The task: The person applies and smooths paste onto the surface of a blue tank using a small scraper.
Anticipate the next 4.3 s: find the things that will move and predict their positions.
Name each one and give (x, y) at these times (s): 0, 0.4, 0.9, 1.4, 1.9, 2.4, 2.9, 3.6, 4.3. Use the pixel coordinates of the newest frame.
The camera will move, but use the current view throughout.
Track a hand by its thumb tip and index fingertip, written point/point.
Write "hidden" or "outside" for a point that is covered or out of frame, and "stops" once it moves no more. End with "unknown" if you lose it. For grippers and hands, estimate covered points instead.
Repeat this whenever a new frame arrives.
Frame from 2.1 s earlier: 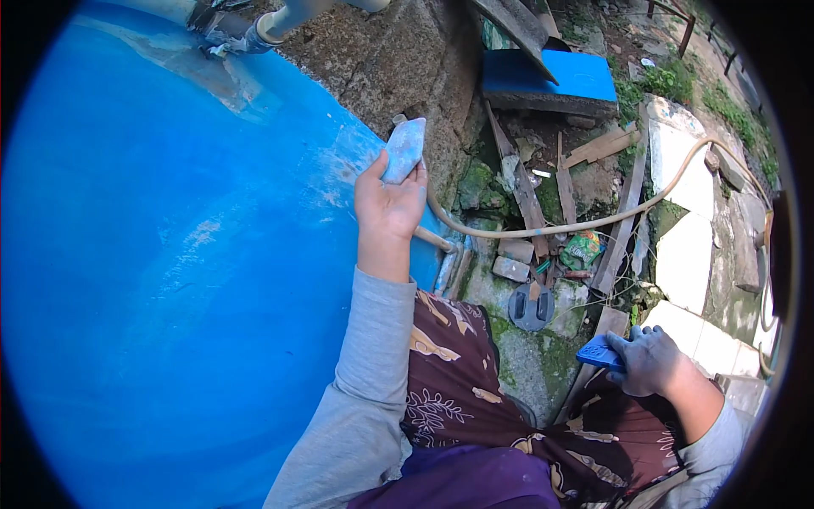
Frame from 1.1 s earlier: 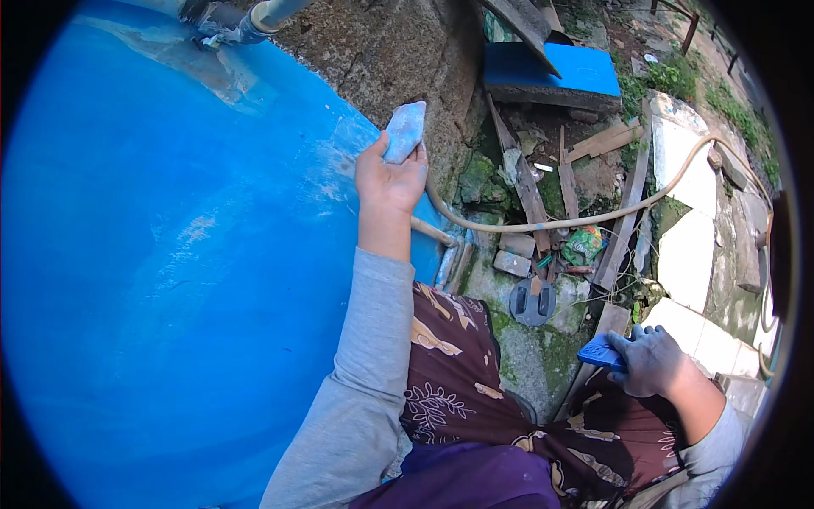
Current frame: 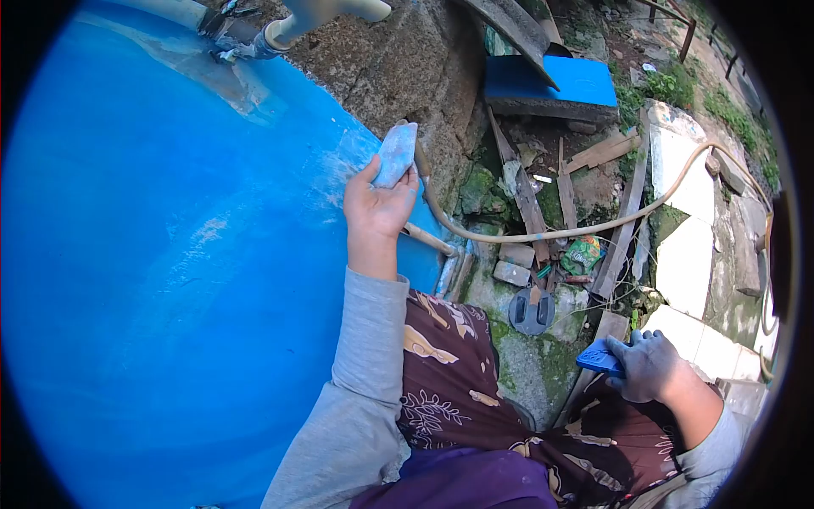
pale blue flat scraper: (396, 155) (387, 154) (452, 161) (446, 159) (433, 167) (414, 165) (394, 157) stops
left hand: (376, 155)/(392, 148) (370, 155)/(386, 145) (432, 156)/(441, 150) (426, 156)/(437, 148) (413, 165)/(427, 157) (391, 167)/(412, 158) (371, 163)/(392, 153) stops

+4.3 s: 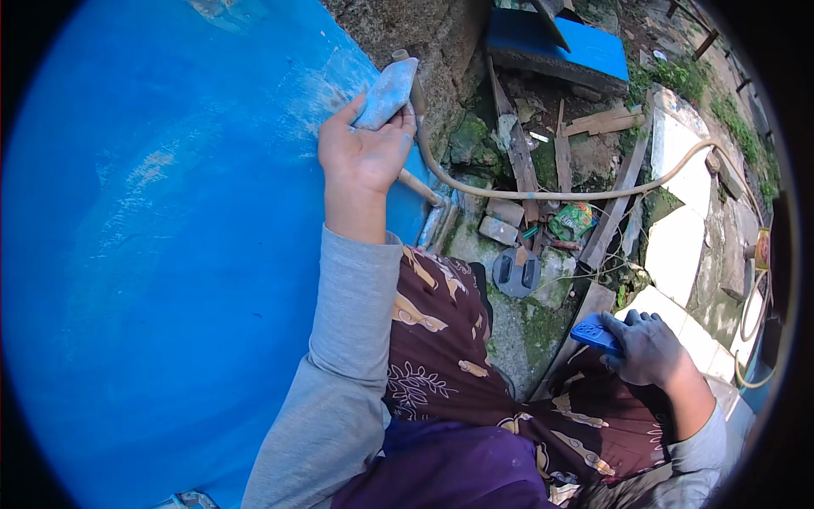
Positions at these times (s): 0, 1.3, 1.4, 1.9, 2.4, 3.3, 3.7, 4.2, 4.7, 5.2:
pale blue flat scraper: (387, 93) (388, 84) (398, 81) (389, 91) (384, 91) (398, 87) (400, 86) (388, 93) (396, 86) (392, 93)

